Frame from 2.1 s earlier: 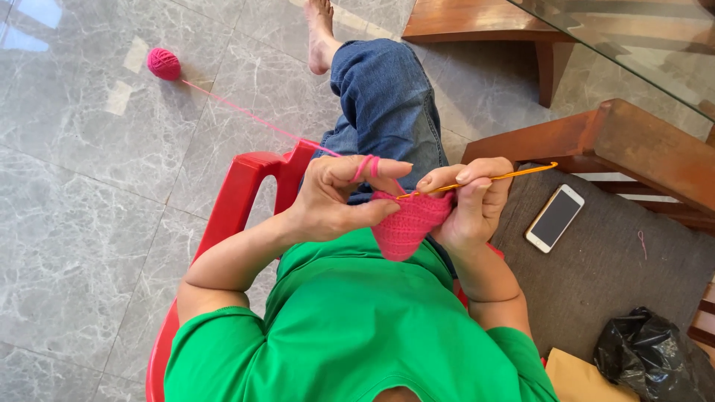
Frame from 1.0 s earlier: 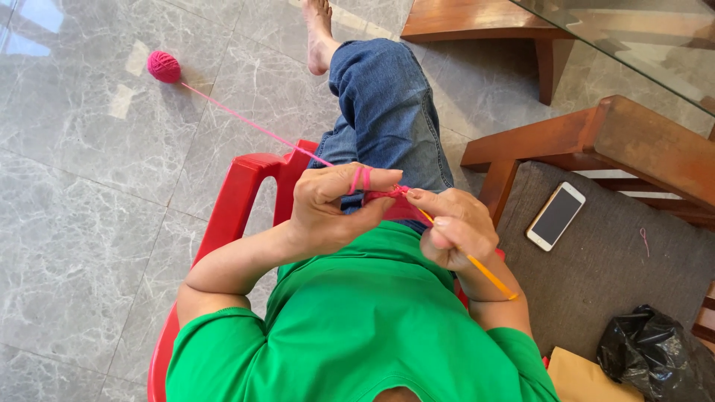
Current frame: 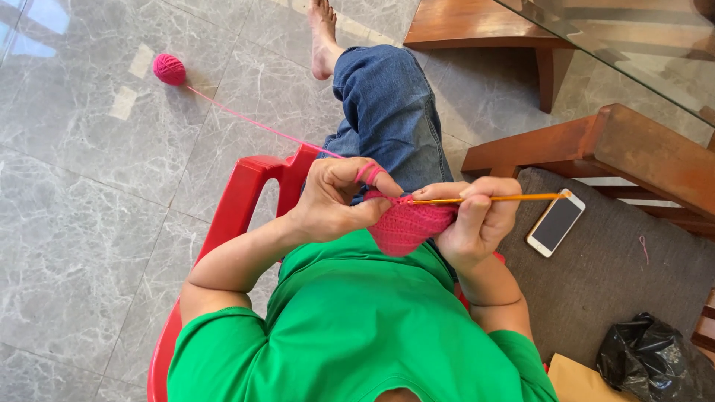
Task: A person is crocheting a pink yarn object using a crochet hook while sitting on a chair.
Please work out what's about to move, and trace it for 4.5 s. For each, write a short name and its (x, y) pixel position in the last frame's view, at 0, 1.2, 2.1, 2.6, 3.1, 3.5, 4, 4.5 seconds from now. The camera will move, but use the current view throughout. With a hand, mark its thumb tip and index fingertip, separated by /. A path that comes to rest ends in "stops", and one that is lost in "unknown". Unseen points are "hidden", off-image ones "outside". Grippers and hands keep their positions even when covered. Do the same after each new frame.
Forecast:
orange crochet hook: (487, 199) (443, 210) (462, 216) (485, 209) (451, 216) (428, 222) (438, 220) (462, 247)
pink crocheted piece: (406, 223) (397, 217) (395, 217) (393, 220) (419, 235) (398, 233) (395, 241) (382, 238)
left hand: (395, 205)/(399, 189) (409, 209)/(383, 129) (401, 218)/(387, 122) (400, 214)/(407, 155) (404, 209)/(386, 133) (400, 198)/(388, 134) (397, 224)/(397, 143) (395, 208)/(400, 152)
right hand: (486, 203)/(470, 201) (429, 214)/(425, 200) (467, 228)/(451, 211) (489, 209)/(472, 205) (446, 224)/(440, 212) (408, 219)/(410, 208) (434, 238)/(423, 215) (455, 258)/(447, 237)

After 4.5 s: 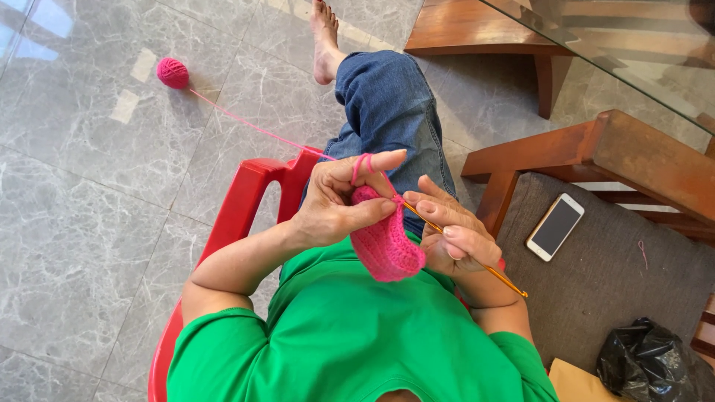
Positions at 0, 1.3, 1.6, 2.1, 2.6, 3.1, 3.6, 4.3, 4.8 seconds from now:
orange crochet hook: (463, 248) (483, 225) (480, 249) (473, 187) (470, 183) (497, 182) (476, 173) (451, 211) (479, 183)
pink crocheted piece: (384, 239) (367, 244) (361, 251) (389, 232) (410, 212) (453, 242) (437, 232) (403, 219) (406, 211)
left hand: (396, 209)/(402, 155) (390, 228)/(407, 205) (390, 220)/(408, 195) (402, 230)/(413, 194) (413, 211)/(415, 164) (366, 162)/(339, 166) (384, 179)/(359, 189) (407, 203)/(411, 150) (406, 206)/(411, 168)
right hand: (456, 258)/(448, 238) (485, 234)/(464, 221) (463, 258)/(455, 240) (482, 187)/(463, 190) (467, 183)/(449, 186) (493, 178)/(482, 189) (469, 172)/(458, 183) (445, 228)/(441, 213) (492, 182)/(474, 182)

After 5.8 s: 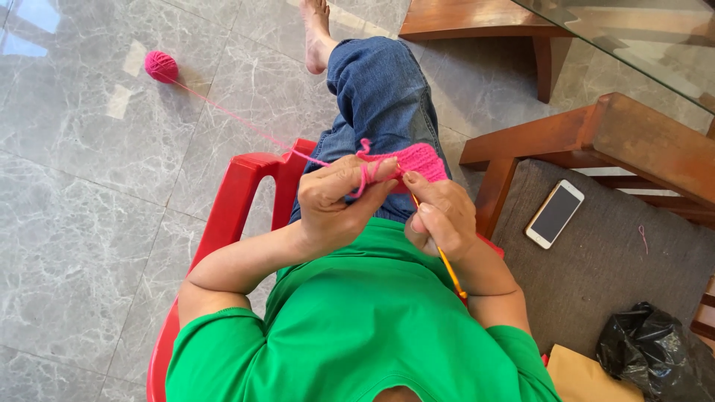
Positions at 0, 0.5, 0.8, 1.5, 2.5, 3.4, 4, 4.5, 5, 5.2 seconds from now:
orange crochet hook: (433, 234) (451, 228) (476, 192) (450, 188) (436, 206) (473, 172) (491, 198) (481, 203) (469, 165) (458, 175)
pink crocheted piece: (407, 166) (386, 197) (395, 214) (394, 213) (384, 214) (382, 221) (395, 211) (393, 195) (382, 218) (391, 217)
left hand: (397, 180)/(400, 158) (389, 182)/(386, 151) (389, 185)/(389, 182) (401, 198)/(391, 131) (394, 197)/(371, 105) (392, 207)/(401, 145) (402, 200)/(398, 149) (397, 186)/(400, 166) (400, 194)/(407, 164) (399, 192)/(385, 137)
right hand: (404, 229)/(421, 211) (443, 244)/(440, 215) (482, 195)/(463, 191) (454, 191)/(433, 184) (433, 223)/(422, 201) (485, 171)/(465, 172) (496, 201)/(476, 193) (484, 207)/(462, 201) (478, 162)/(457, 169) (470, 173)/(448, 177)

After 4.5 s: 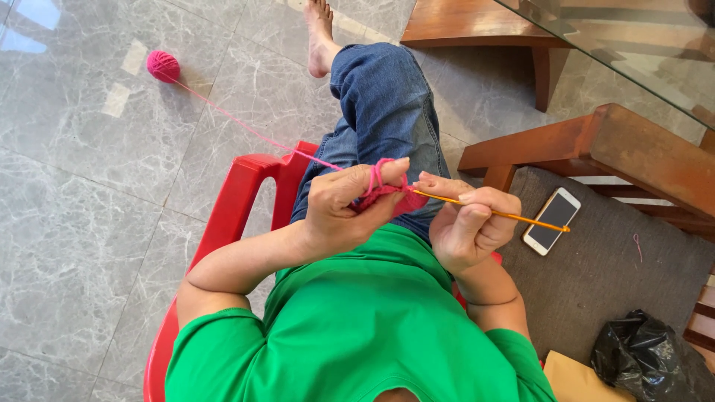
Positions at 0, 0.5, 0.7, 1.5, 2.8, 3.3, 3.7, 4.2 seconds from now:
orange crochet hook: (484, 209) (472, 171) (460, 181) (434, 214) (483, 217) (475, 186) (454, 172) (445, 216)
pink crocheted piece: (397, 199) (386, 221) (395, 221) (389, 208) (359, 237) (368, 232) (396, 210) (399, 213)
left hand: (401, 190)/(404, 170) (404, 198)/(412, 169) (403, 197)/(391, 142) (406, 198)/(393, 139) (385, 215)/(401, 186) (396, 220)/(406, 181) (407, 190)/(404, 147) (406, 199)/(403, 148)
right hand: (486, 212)/(464, 206) (481, 168)/(460, 175) (472, 178)/(451, 182) (414, 212)/(414, 203) (488, 225)/(471, 214) (481, 187)/(464, 187) (466, 169)/(450, 170) (428, 219)/(432, 205)

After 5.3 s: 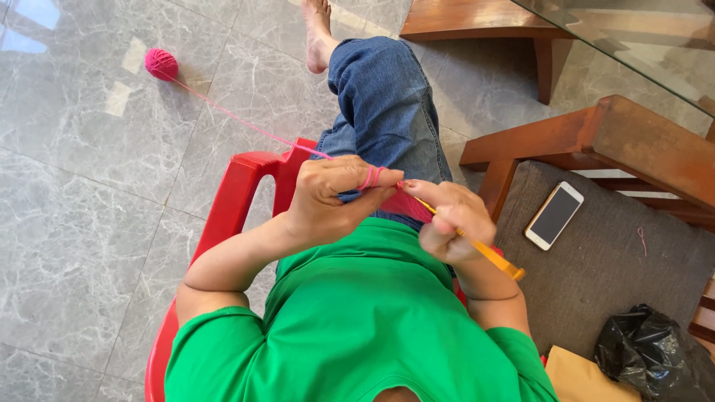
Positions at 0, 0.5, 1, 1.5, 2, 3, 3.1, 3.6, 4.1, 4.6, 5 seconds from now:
orange crochet hook: (459, 229) (415, 204) (472, 199) (433, 196) (413, 214) (478, 210) (479, 200) (475, 194) (448, 191) (429, 210) (426, 170)
pink crocheted piece: (404, 202) (378, 202) (398, 227) (382, 227) (384, 203) (401, 220) (399, 223) (394, 207) (410, 231) (407, 227) (399, 205)
left hand: (393, 188)/(400, 176) (389, 180)/(386, 134) (385, 204)/(382, 202) (399, 205)/(392, 117) (398, 202)/(363, 117) (389, 200)/(402, 158) (392, 204)/(408, 168) (391, 192)/(410, 180) (399, 200)/(389, 138) (397, 198)/(384, 137) (393, 185)/(383, 139)
right hand: (437, 230)/(438, 215) (402, 217)/(407, 203) (475, 201)/(458, 199) (433, 203)/(422, 192) (401, 218)/(405, 215) (484, 210)/(466, 202) (486, 201)/(466, 196) (467, 179)/(457, 188) (462, 197)/(445, 192) (412, 214)/(414, 203) (437, 169)/(423, 171)

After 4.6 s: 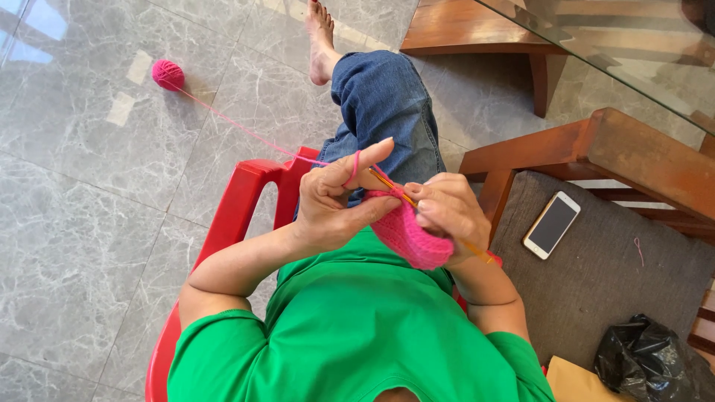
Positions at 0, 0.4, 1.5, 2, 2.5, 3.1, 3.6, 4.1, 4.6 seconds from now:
orange crochet hook: (430, 216) (427, 177) (455, 231) (464, 247) (430, 244) (415, 224) (447, 246) (479, 232) (447, 195)
pink crocheted piece: (409, 231) (402, 211) (386, 221) (363, 251) (394, 253) (392, 235) (383, 234) (356, 249) (403, 198)
left hand: (400, 203)/(388, 145) (395, 191)/(387, 146) (394, 203)/(389, 145) (388, 213)/(401, 166) (397, 212)/(395, 150) (398, 212)/(385, 143) (390, 202)/(383, 134) (388, 221)/(404, 184) (394, 189)/(396, 164)
right hand: (414, 219)/(416, 209) (438, 177)/(424, 179) (450, 245)/(442, 226) (458, 261)/(454, 242) (420, 255)/(424, 244) (397, 227)/(406, 223) (436, 257)/(439, 241) (482, 244)/(468, 228) (455, 197)/(441, 195)

